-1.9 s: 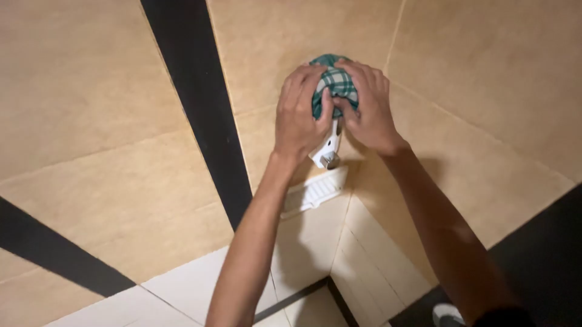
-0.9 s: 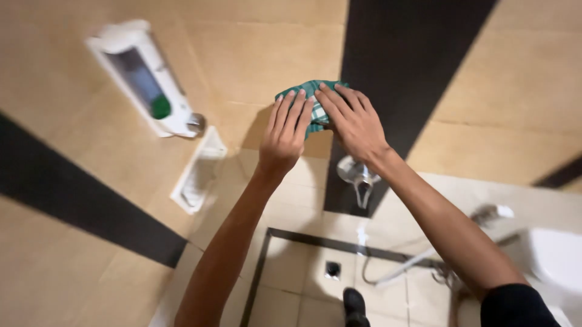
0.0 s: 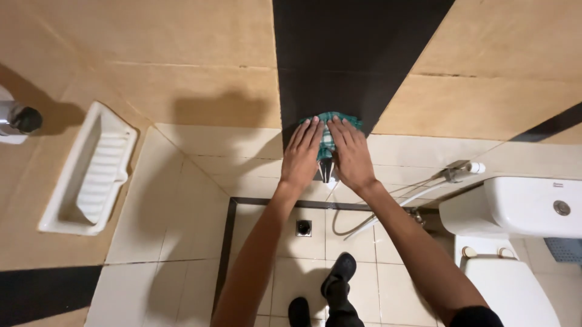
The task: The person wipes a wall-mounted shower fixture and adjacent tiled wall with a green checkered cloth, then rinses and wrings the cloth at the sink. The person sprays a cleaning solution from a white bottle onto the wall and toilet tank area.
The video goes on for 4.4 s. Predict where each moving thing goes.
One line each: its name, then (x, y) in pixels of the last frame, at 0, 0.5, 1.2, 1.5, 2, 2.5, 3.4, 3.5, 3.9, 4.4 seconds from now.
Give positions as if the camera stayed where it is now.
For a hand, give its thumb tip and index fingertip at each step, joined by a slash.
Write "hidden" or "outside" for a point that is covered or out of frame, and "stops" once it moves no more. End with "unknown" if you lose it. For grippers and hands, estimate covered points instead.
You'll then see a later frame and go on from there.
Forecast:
green checkered cloth: (326, 134) (326, 145) (323, 146) (325, 150) (327, 147) (323, 153) (322, 150) (322, 153) (327, 155) (325, 143)
left hand: (315, 160)/(321, 124) (313, 162)/(319, 130) (307, 166)/(318, 134) (312, 170)/(321, 136) (309, 167)/(322, 136) (308, 173)/(318, 143) (309, 169)/(316, 143) (309, 170)/(316, 144) (322, 177)/(325, 149) (313, 163)/(322, 142)
right hand: (336, 153)/(330, 122) (332, 158)/(330, 130) (328, 160)/(327, 135) (331, 162)/(329, 138) (332, 165)/(331, 136) (328, 171)/(326, 142) (329, 167)/(324, 141) (330, 167)/(323, 143) (334, 172)/(332, 148) (335, 171)/(331, 143)

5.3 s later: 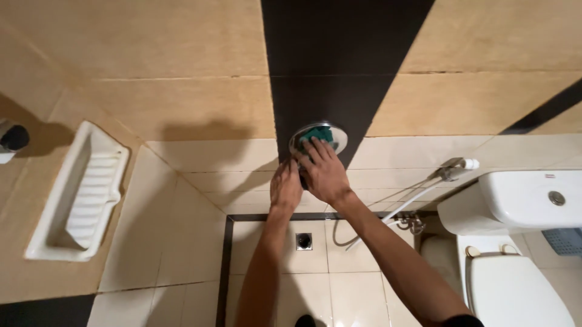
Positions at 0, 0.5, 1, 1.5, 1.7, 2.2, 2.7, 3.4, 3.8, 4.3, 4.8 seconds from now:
green checkered cloth: (315, 138) (316, 151) (325, 154) (324, 170) (326, 182) (334, 213) (339, 217) (333, 206) (330, 205) (328, 197) (329, 197)
left hand: (294, 176)/(293, 156) (303, 166)/(304, 147) (322, 169)/(316, 147) (326, 182)/(315, 165) (327, 193)/(318, 178) (331, 220)/(327, 213) (333, 223)/(333, 214) (324, 210)/(330, 202) (321, 209)/(326, 200) (321, 200)/(323, 192) (320, 200)/(324, 191)
right hand: (303, 173)/(295, 148) (315, 167)/(320, 143) (324, 174)/(336, 144) (326, 184)/(334, 161) (329, 196)/(335, 176) (336, 219)/(345, 213) (339, 221)/(349, 219) (331, 215)/(343, 213) (330, 210)/(339, 214) (328, 205)/(336, 202) (327, 208)/(337, 203)

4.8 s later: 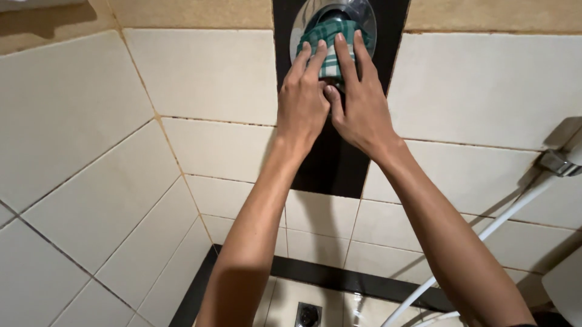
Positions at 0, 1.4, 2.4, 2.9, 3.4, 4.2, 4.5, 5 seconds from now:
green checkered cloth: (330, 53) (330, 57) (337, 56) (340, 68) (341, 88) (333, 56) (335, 59) (336, 49)
left hand: (319, 83)/(323, 44) (318, 89)/(322, 47) (324, 87)/(325, 45) (328, 98)/(330, 63) (344, 119)/(335, 92) (325, 87)/(325, 50) (319, 89)/(327, 49) (319, 83)/(328, 40)
right hand: (329, 89)/(341, 35) (325, 96)/(340, 41) (333, 94)/(347, 35) (349, 102)/(344, 55) (358, 121)/(343, 79) (337, 89)/(338, 39) (340, 90)/(340, 38) (341, 82)/(341, 28)

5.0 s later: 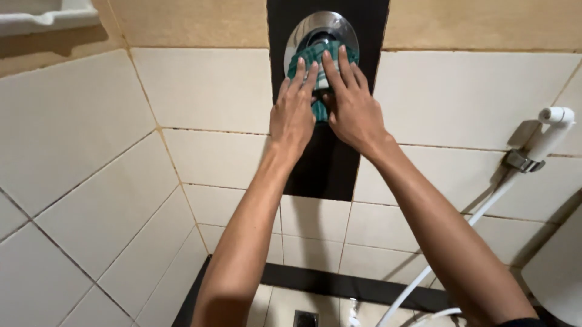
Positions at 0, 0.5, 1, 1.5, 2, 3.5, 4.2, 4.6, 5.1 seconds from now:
green checkered cloth: (321, 71) (305, 36) outside outside outside outside outside outside outside
left hand: (308, 101)/(314, 64) (285, 62)/(299, 19) outside outside unknown
right hand: (327, 100)/(325, 53) (307, 53)/(313, 8) outside outside outside outside outside outside outside

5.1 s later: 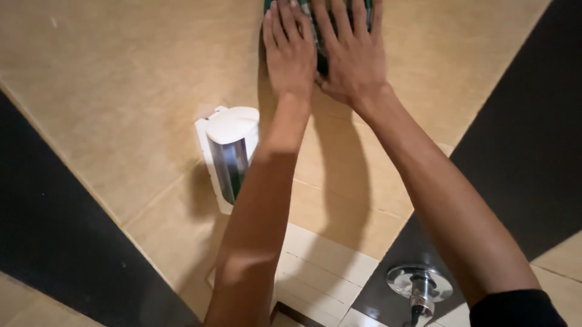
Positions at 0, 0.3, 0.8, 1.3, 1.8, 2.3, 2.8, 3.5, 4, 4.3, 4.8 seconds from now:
green checkered cloth: (315, 27) (312, 29) (323, 49) (418, 35) (439, 96) (365, 60) (289, 49) (278, 106) (351, 102) (417, 122) (362, 133)
left hand: (303, 33)/(291, 3) (298, 40)/(287, 9) (312, 79)/(301, 26) (402, 65)/(405, 6) (419, 131)/(433, 74) (344, 82)/(351, 37) (277, 70)/(267, 29) (277, 127)/(259, 97) (354, 135)/(337, 92) (408, 154)/(415, 109) (344, 148)/(352, 121)
right hand: (314, 68)/outside (310, 75)/(316, 3) (319, 89)/(331, 19) (402, 80)/(438, 6) (408, 133)/(464, 77) (345, 104)/(386, 37) (291, 97)/(289, 22) (284, 142)/(273, 93) (345, 141)/(355, 87) (399, 155)/(429, 107) (348, 166)/(370, 123)

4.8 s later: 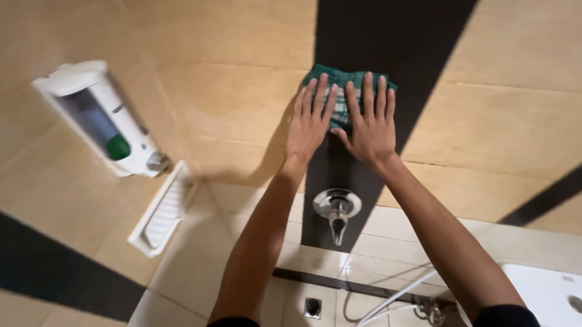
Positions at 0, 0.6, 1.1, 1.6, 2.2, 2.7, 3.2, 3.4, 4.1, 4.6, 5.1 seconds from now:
green checkered cloth: (343, 95) (227, 97) (219, 121) (247, 131) (365, 125) (315, 151) (212, 140) (182, 143) (179, 178) (234, 181) (317, 174)
left hand: (327, 113)/(333, 84) (219, 112)/(205, 89) (215, 131)/(201, 118) (243, 151)/(230, 128) (345, 140)/(355, 114) (292, 164)/(304, 143) (198, 147)/(195, 135) (172, 151)/(166, 140) (173, 192)/(166, 178) (234, 199)/(223, 179) (299, 194)/(306, 170)
right hand: (332, 129)/(350, 84) (236, 134)/(218, 82) (237, 147)/(210, 110) (262, 158)/(240, 119) (355, 148)/(373, 111) (312, 175)/(322, 142) (225, 167)/(213, 127) (199, 169)/(176, 131) (197, 191)/(171, 170) (250, 196)/(227, 173) (318, 195)/(322, 166)

